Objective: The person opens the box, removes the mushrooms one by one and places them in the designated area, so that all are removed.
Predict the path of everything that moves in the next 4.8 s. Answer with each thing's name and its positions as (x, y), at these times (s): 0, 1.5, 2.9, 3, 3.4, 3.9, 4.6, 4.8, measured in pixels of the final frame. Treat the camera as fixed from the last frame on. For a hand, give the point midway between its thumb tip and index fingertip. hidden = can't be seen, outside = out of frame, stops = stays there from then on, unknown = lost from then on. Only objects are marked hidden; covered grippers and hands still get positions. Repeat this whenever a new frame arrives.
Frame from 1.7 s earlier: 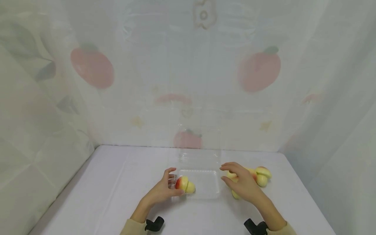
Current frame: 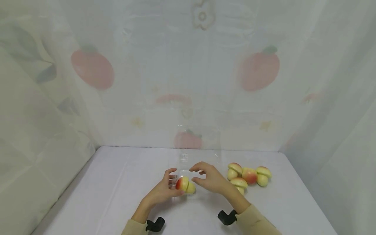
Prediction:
yellow toy mushroom with red-topped cap: (186, 186) (185, 185) (188, 182) (189, 181) (193, 178) (201, 177) (214, 175) (218, 175)
right hand: (187, 176) (179, 185) (181, 180) (182, 179) (187, 176) (195, 175) (209, 174) (214, 173)

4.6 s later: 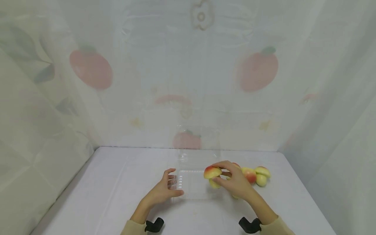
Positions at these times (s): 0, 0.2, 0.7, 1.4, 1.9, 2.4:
yellow toy mushroom with red-topped cap: (213, 175) (217, 175) (229, 176) (245, 177) (251, 182) (256, 187)
right hand: (208, 174) (213, 173) (225, 174) (242, 176) (250, 180) (255, 185)

